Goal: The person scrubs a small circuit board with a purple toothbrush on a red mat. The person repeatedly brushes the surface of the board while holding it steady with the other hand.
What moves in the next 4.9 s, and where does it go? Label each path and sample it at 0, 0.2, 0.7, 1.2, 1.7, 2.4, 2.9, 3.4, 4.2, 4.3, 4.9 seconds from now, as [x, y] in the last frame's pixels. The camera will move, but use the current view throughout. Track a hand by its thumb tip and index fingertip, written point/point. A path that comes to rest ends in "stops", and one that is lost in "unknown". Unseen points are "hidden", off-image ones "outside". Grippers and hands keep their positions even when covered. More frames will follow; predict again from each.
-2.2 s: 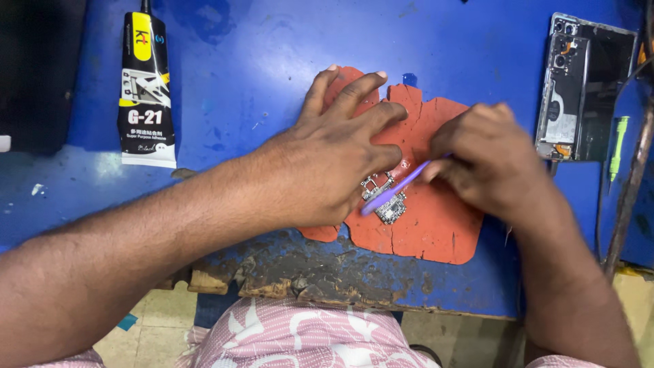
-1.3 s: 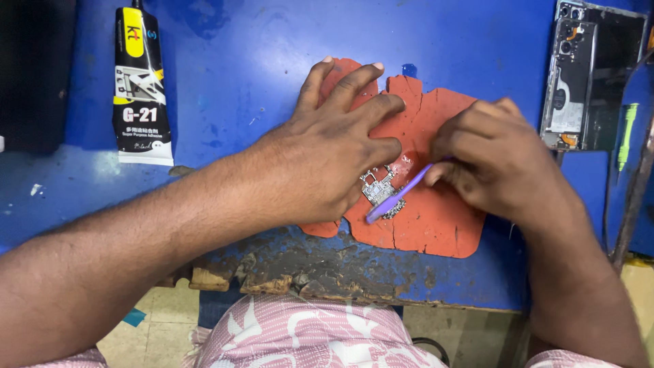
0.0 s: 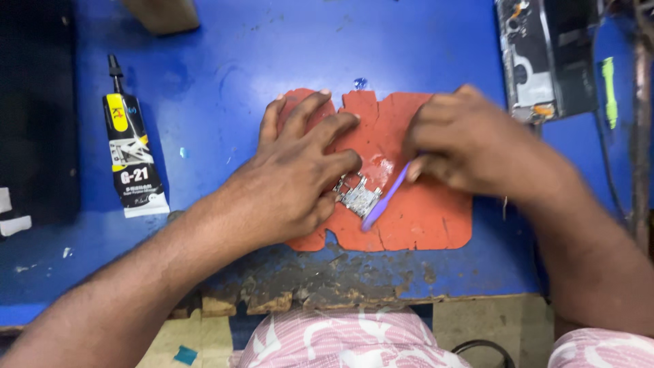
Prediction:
purple toothbrush: [399, 181] [399, 176] [393, 192] [418, 141] [404, 153] [404, 149] [387, 182] [405, 141] [390, 158] [386, 164] [381, 167]
left hand: [324, 198]/[348, 168] [323, 198]/[349, 169] [325, 201]/[349, 167] [345, 213]/[334, 186] [341, 209]/[340, 185] [335, 206]/[342, 183] [337, 203]/[343, 184] [333, 202]/[340, 184] [333, 203]/[340, 178] [336, 202]/[340, 179] [329, 200]/[340, 179]
right hand: [420, 175]/[417, 152] [412, 167]/[415, 148] [410, 189]/[412, 165] [433, 137]/[448, 113] [414, 152]/[426, 131] [409, 147]/[415, 126] [414, 169]/[413, 152] [415, 145]/[419, 129] [419, 145]/[421, 138] [426, 151]/[426, 143] [426, 148]/[420, 145]

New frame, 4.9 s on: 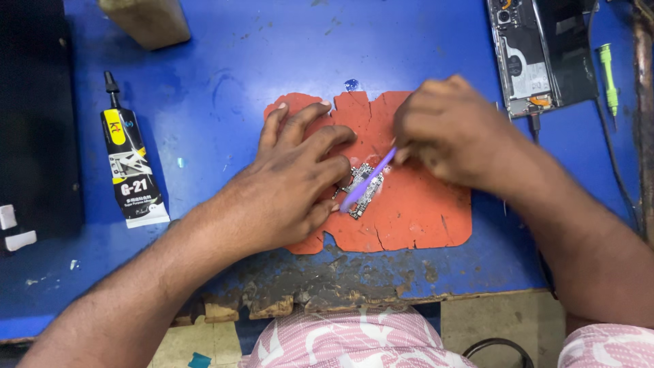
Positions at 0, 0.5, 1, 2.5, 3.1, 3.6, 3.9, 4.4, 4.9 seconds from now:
purple toothbrush: [380, 166] [399, 147] [391, 148] [394, 160] [381, 181] [405, 152] [387, 164] [396, 141] [390, 154]
right hand: [426, 145]/[418, 141] [421, 142]/[418, 137] [426, 130]/[421, 129] [435, 147]/[428, 141] [421, 157]/[414, 151] [431, 142]/[418, 141] [430, 149]/[419, 149] [423, 128]/[423, 124] [439, 139]/[417, 142]

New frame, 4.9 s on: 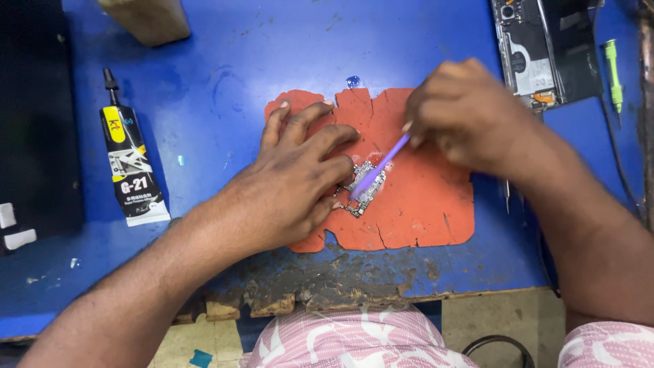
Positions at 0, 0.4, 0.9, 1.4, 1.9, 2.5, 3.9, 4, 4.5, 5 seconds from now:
purple toothbrush: [392, 152] [404, 135] [384, 161] [404, 144] [389, 169] [402, 149] [411, 145] [389, 168] [400, 141] [391, 147]
right hand: [441, 137]/[420, 140] [435, 122]/[432, 127] [434, 135]/[424, 141] [434, 130]/[429, 129] [441, 144]/[430, 145] [439, 136]/[427, 135] [438, 129]/[427, 129] [448, 147]/[431, 148] [433, 132]/[424, 134] [442, 130]/[424, 134]

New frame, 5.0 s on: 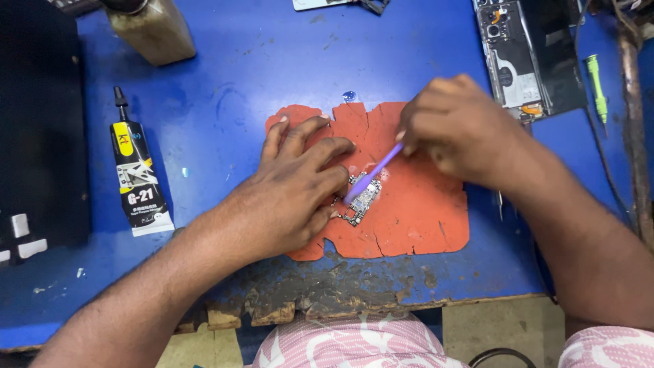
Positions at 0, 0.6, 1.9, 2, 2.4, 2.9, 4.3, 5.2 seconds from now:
purple toothbrush: [387, 158] [401, 147] [405, 153] [397, 161] [389, 173] [386, 178] [384, 168] [395, 147]
right hand: [436, 141]/[419, 145] [428, 135]/[418, 137] [437, 143]/[424, 143] [432, 145]/[414, 145] [445, 166]/[420, 156] [436, 159]/[421, 158] [427, 146]/[421, 146] [430, 135]/[417, 136]

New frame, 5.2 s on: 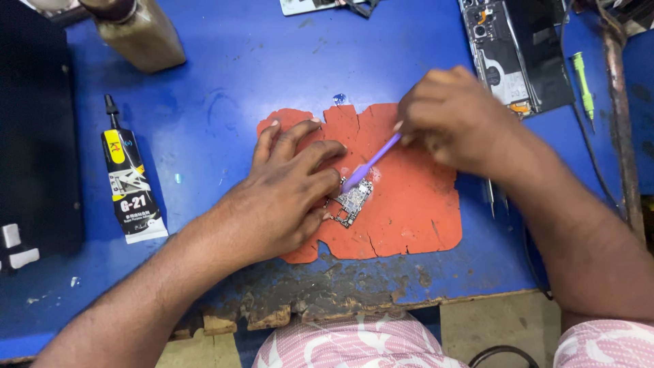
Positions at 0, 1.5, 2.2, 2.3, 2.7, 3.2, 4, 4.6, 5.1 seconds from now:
purple toothbrush: [385, 148] [376, 173] [372, 190] [390, 168] [397, 154] [377, 166] [375, 169] [375, 161] [385, 152]
right hand: [420, 136]/[406, 137] [427, 151]/[410, 152] [415, 166]/[405, 166] [424, 153]/[405, 152] [423, 147]/[410, 146] [430, 154]/[411, 149] [406, 157]/[404, 150] [414, 143]/[405, 145] [413, 144]/[403, 147]

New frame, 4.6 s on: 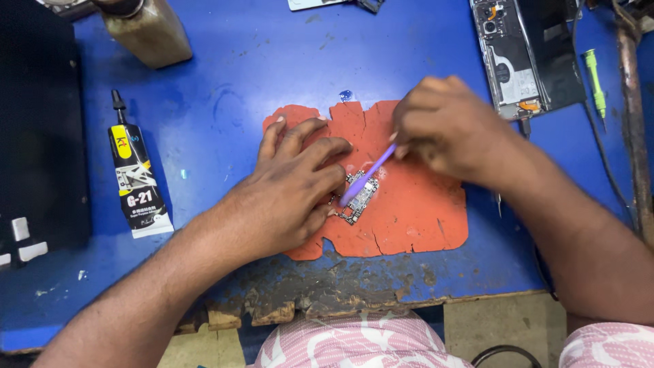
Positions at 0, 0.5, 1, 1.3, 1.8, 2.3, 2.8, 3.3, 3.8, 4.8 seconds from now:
purple toothbrush: [382, 158] [393, 150] [388, 149] [397, 143] [383, 160] [397, 138] [405, 127] [419, 130] [407, 143] [391, 176]
left hand: [323, 210]/[331, 192] [321, 209]/[334, 186] [323, 210]/[333, 190] [320, 210]/[335, 185] [322, 209]/[333, 191] [322, 210]/[332, 189] [319, 210]/[336, 187] [333, 218]/[345, 168] [325, 223]/[338, 181] [336, 221]/[342, 183]
right hand: [422, 141]/[413, 143] [421, 142]/[411, 145] [420, 139]/[412, 141] [414, 138]/[416, 134] [421, 143]/[415, 144] [421, 133]/[422, 130] [424, 117]/[438, 100] [433, 122]/[443, 102] [423, 136]/[429, 120] [412, 166]/[415, 152]

